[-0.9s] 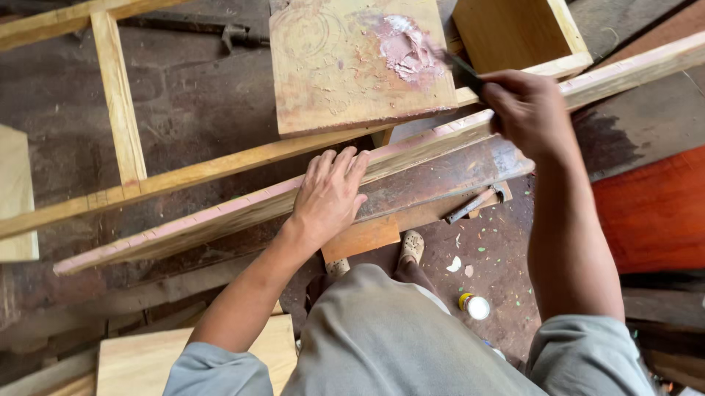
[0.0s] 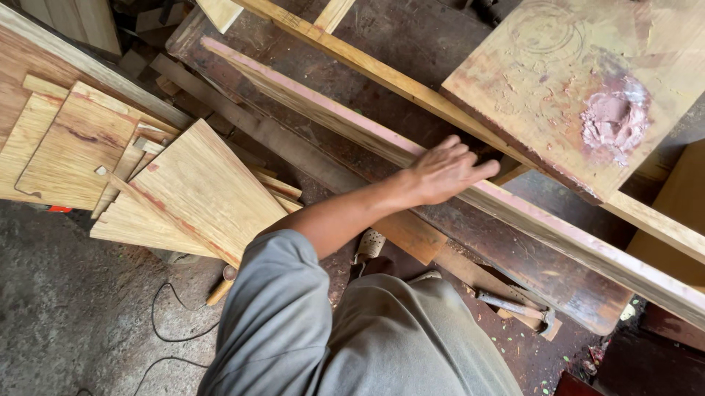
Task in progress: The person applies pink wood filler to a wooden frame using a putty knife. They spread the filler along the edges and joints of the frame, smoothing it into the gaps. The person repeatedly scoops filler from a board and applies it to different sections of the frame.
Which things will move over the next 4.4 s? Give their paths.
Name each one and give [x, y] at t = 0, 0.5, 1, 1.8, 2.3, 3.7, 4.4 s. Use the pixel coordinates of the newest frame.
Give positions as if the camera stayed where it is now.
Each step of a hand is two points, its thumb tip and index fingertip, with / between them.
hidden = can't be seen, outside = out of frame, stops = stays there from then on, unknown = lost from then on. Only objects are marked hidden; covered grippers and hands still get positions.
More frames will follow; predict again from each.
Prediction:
putty knife: hidden hidden hidden outside outside [618, 336] [622, 341]
long wooden board with pink-coated edge: [468, 189] [406, 140] [417, 147] [527, 212] [572, 249] [516, 200] [513, 203]
left hand: [464, 163]/[488, 168] [345, 88]/[370, 93] [274, 51]/[291, 36] [418, 145]/[457, 128] [528, 211]/[566, 206] [512, 188]/[521, 173] [523, 192]/[532, 177]

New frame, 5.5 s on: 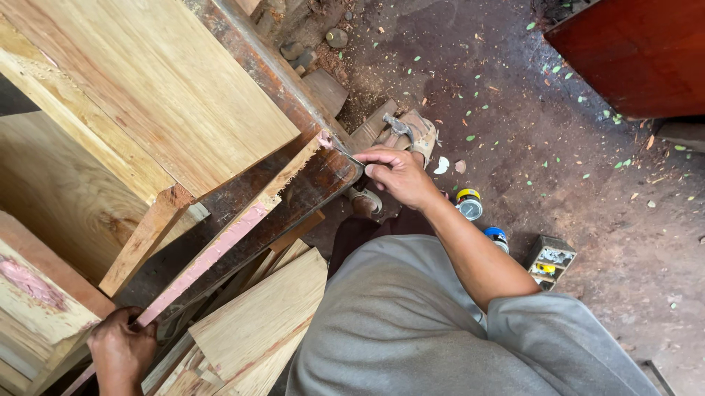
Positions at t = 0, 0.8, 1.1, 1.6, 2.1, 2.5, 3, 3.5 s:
putty knife: [352, 157] [349, 160] [333, 178] [337, 177] [339, 170] [314, 190] [321, 188] [317, 207]
long wooden board with pink-coated edge: [193, 271] [188, 276] [189, 269] [184, 270] [179, 269] [182, 271] [177, 268] [174, 271]
right hand: [368, 171]/[355, 161] [369, 173]/[355, 163] [353, 193]/[340, 178] [364, 188]/[346, 175] [367, 184]/[348, 171] [341, 206]/[325, 191] [357, 198]/[337, 189] [356, 222]/[336, 210]

